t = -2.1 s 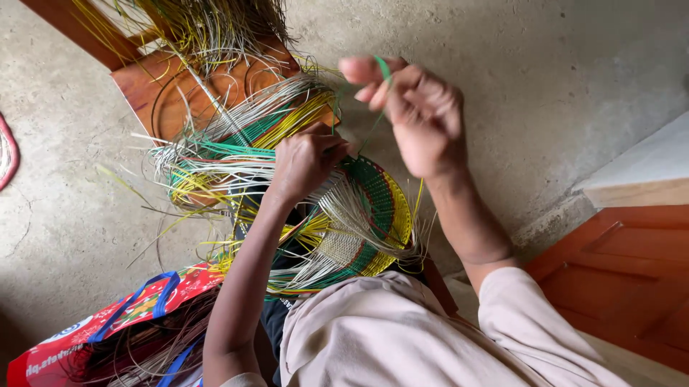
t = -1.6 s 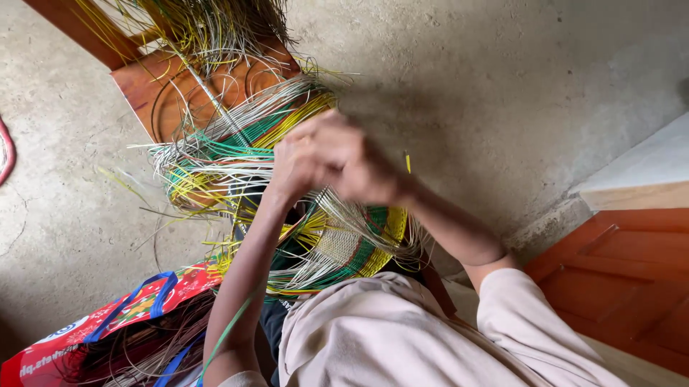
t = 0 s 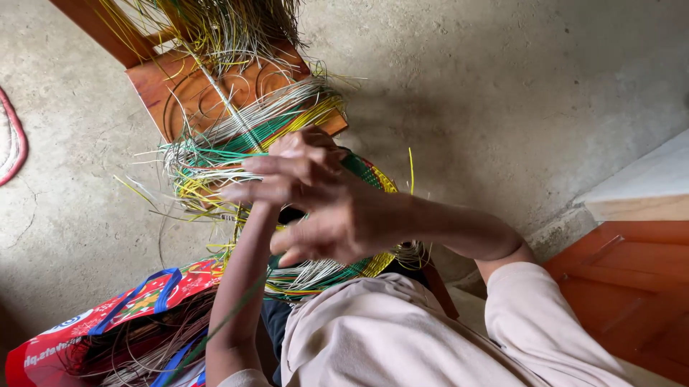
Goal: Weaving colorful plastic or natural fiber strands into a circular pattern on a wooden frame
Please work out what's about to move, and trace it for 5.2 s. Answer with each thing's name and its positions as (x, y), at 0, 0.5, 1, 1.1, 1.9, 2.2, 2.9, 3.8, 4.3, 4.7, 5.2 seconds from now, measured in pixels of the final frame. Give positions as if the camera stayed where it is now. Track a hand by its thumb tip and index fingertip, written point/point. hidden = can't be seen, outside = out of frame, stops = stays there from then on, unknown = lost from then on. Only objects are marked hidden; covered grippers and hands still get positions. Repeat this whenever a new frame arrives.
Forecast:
circular green, yellow and white woven piece: (350, 220) (344, 227) (346, 231) (346, 233) (345, 226) (344, 220) (340, 224) (338, 222) (336, 224) (337, 226) (328, 226)
left hand: (293, 146)/(284, 157) (330, 148)/(320, 147) (320, 159)/(309, 150) (314, 153)/(314, 149) (347, 158)/(348, 146) (336, 162)/(336, 162) (310, 205)/(311, 210) (310, 205)/(311, 210) (311, 230)/(313, 230) (308, 216)/(308, 218) (276, 277)/(275, 278)
right hand: (281, 245)/(281, 240) (338, 140)/(342, 155) (306, 165)/(296, 161) (301, 189)/(290, 191) (354, 70)/(341, 78) (350, 138)/(344, 140) (335, 145)/(336, 149) (340, 155)/(344, 155) (354, 171)/(344, 156) (350, 153)/(344, 146) (351, 153)/(344, 148)

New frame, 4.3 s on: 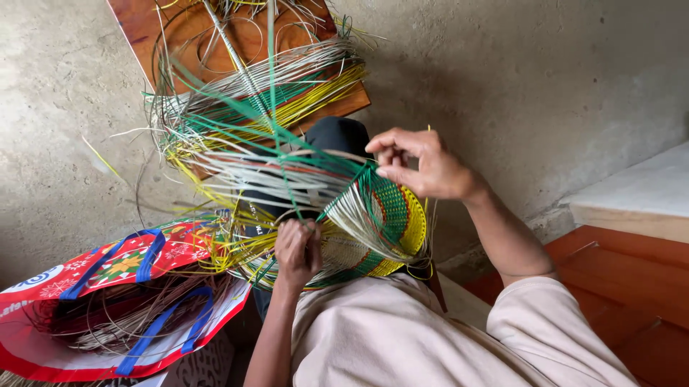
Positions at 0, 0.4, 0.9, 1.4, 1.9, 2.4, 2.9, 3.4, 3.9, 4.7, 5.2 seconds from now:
circular green, yellow and white woven piece: (350, 226) (347, 223) (330, 214) (325, 209) (312, 208) (306, 211) (307, 206) stops
left hand: (320, 226)/(321, 227) (318, 212)/(318, 214) (273, 267)/(271, 268) (260, 279)/(265, 286) (261, 277)/(267, 280) (260, 286)/(264, 280) (262, 278)/(273, 284) (259, 280)/(265, 280) (258, 278)/(261, 276) (263, 277)/(266, 276) (271, 281)/(260, 274)
right hand: (380, 172)/(370, 152) (368, 141)/(363, 133) (361, 134)/(355, 127) (360, 126)/(356, 121) (284, 239)/(280, 243) (262, 275)/(263, 276) (261, 279)/(262, 279) (259, 279)/(260, 276) (257, 290)/(263, 283) (266, 281)/(257, 280) (265, 277)/(269, 274)

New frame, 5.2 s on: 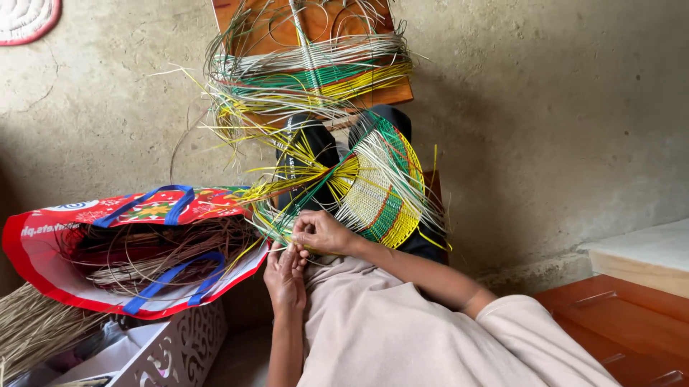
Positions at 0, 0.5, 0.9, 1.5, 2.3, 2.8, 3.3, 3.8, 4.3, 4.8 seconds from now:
left hand: (293, 247)/(282, 241) (284, 242)/(271, 230) (288, 241)/(276, 232) (285, 239)/(272, 231) (273, 228)/(278, 229) stops
right hand: (290, 241)/(294, 240) (296, 231)/(299, 232) (297, 228)/(301, 230) (299, 227)/(303, 233) (274, 240)/(271, 238) (291, 230)/(282, 224) (283, 233)/(280, 236) (280, 214)/(278, 207) (293, 207)/(296, 213) (281, 216)/(285, 222)

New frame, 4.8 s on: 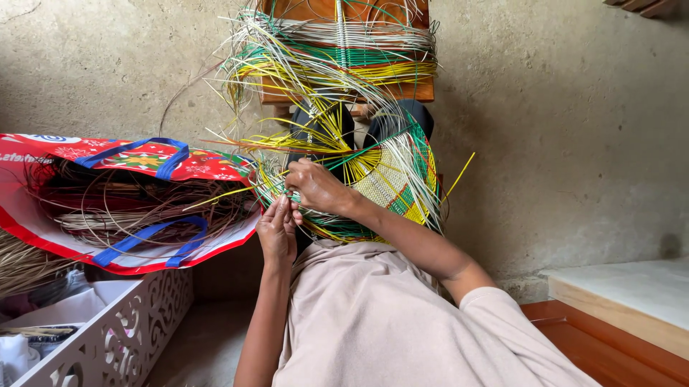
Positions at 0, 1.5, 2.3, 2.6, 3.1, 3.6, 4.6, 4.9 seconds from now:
circular green, yellow and white woven piece: (364, 175) (359, 173) (360, 173) (358, 172) (356, 173) (356, 174) (377, 177) (379, 183)
left hand: (283, 199)/(288, 195) (288, 200)/(285, 197) (296, 205)/(290, 199) (289, 202)/(281, 196) (288, 208)/(279, 200) (291, 209)/(283, 199) (293, 196)/(286, 191) (291, 195)/(287, 186)
right hand: (293, 185)/(295, 191) (293, 201)/(287, 198) (284, 194)/(279, 204) (307, 207)/(306, 210) (296, 202)/(297, 199) (305, 202)/(306, 206) (323, 197)/(317, 199) (467, 124)/(460, 118)

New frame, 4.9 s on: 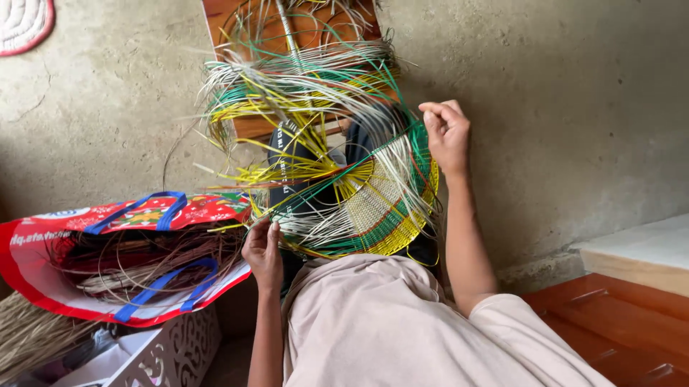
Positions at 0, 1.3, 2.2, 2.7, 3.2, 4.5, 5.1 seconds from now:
circular green, yellow and white woven piece: (355, 193) (391, 199) (364, 204) (363, 201) (357, 199) (355, 199) (345, 187)
left hand: (277, 224)/(272, 217) (336, 47)/(342, 59) (359, 170)/(354, 163) (357, 168)/(357, 165) (355, 168)/(355, 165) (347, 169)/(346, 166) (333, 160)/(332, 157)
right hand: (424, 117)/(416, 113) (437, 153)/(438, 142) (412, 145)/(409, 138) (412, 140)/(409, 132) (409, 143)/(405, 134) (371, 136)/(383, 106) (380, 97)/(359, 87)

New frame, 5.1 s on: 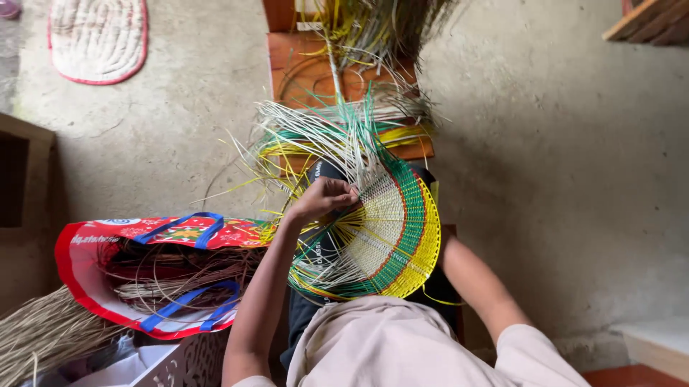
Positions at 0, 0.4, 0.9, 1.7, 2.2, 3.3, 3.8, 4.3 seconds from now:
circular green, yellow and white woven piece: (366, 228) (370, 227) (371, 228) (371, 235) (376, 243) stops
left hand: (359, 201)/(358, 199) (358, 200)/(357, 197) (361, 204)/(361, 202) (360, 206)/(360, 204) (372, 207)/(371, 204) (374, 211)/(373, 209) stops
right hand: (407, 150)/(390, 140) (410, 173)/(395, 166) (443, 219)/(428, 214) (421, 198)/(409, 199) (479, 240)/(470, 246) (375, 207)/(382, 202) (369, 196)/(381, 197) (374, 197)/(390, 198)

